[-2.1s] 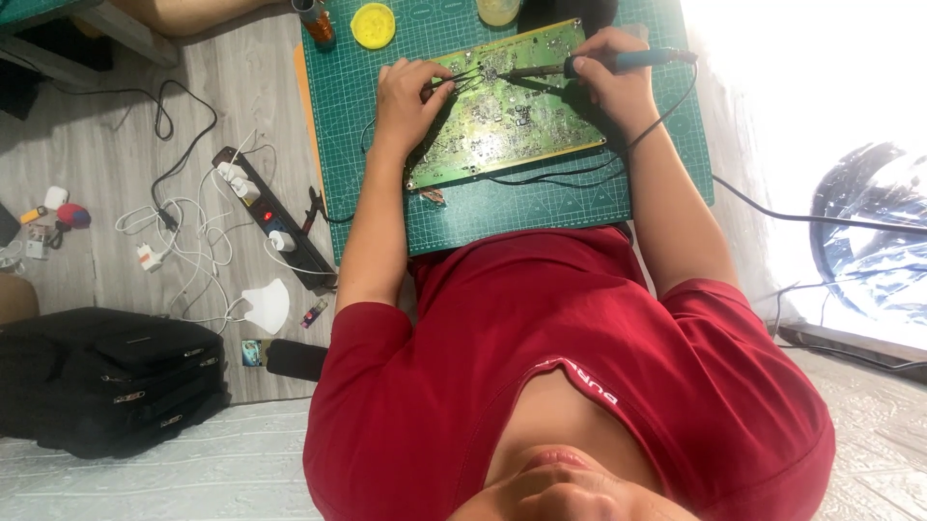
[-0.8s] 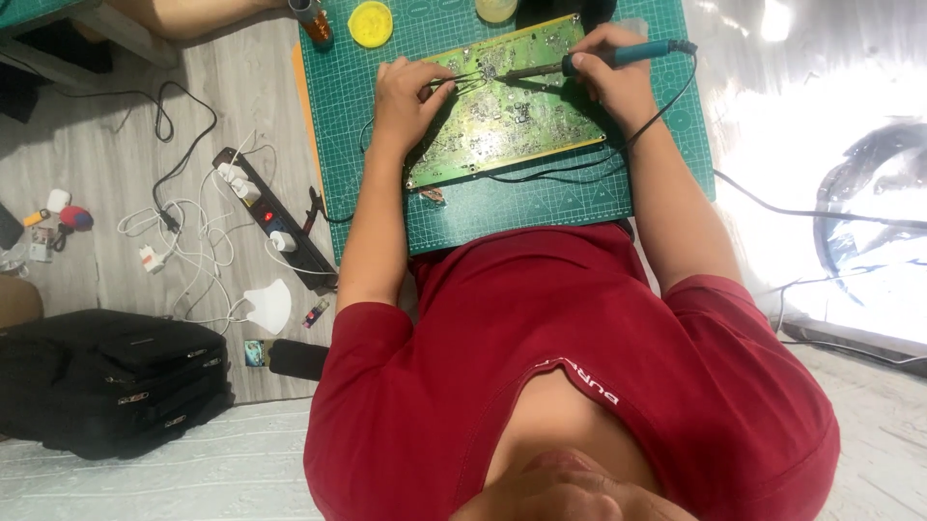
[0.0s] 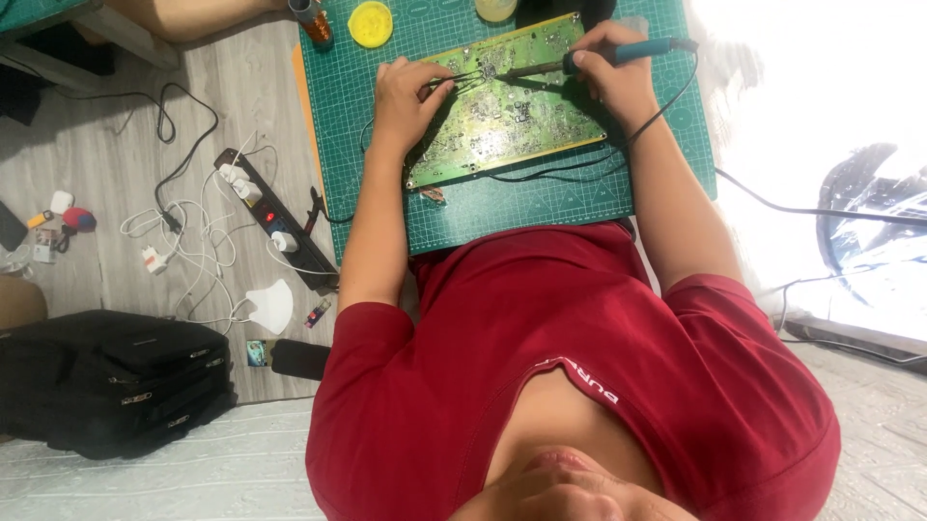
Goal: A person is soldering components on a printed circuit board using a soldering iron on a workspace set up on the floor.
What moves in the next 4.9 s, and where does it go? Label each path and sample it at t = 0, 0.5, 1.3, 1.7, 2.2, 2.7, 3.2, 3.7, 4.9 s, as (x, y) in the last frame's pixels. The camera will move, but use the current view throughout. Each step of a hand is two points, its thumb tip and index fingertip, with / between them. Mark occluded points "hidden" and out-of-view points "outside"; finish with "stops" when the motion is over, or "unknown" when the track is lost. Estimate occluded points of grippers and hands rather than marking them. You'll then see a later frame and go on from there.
teal-handled soldering iron: (591, 59) (591, 59) (592, 60) (590, 61) (591, 60) (591, 60) (591, 61) (593, 56) (617, 52)
right hand: (577, 57)/(578, 51) (578, 56)/(579, 50) (579, 57)/(577, 52) (577, 58)/(576, 52) (580, 59)/(579, 53) (588, 55)/(585, 54) (586, 54)/(585, 58) (587, 46)/(587, 51) (612, 41)/(612, 45)

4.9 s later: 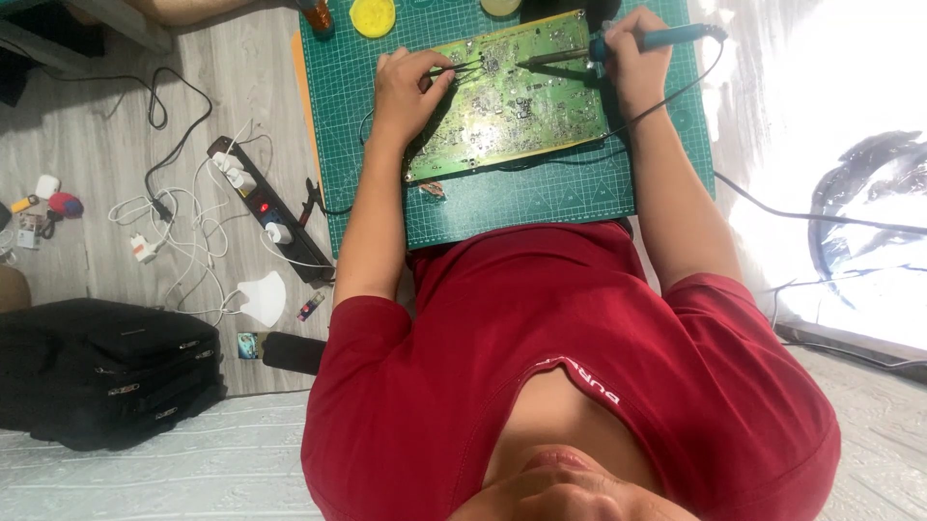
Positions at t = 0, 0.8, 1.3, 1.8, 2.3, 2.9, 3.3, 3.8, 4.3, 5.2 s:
right hand: (614, 35)/(614, 40) (617, 36)/(615, 41) (615, 36)/(616, 41) (614, 37)/(616, 40) (614, 36)/(615, 41) (608, 41)/(607, 41) (604, 43)/(607, 43) stops

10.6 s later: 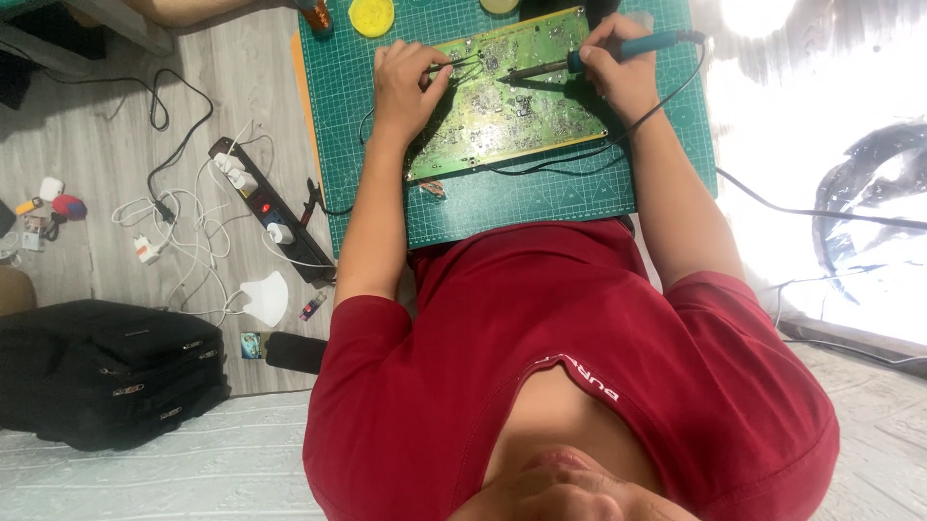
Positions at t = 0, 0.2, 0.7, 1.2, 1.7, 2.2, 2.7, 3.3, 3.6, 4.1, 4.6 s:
teal-handled soldering iron: (597, 55) (597, 55) (596, 55) (597, 54) (590, 56) (582, 57) stops

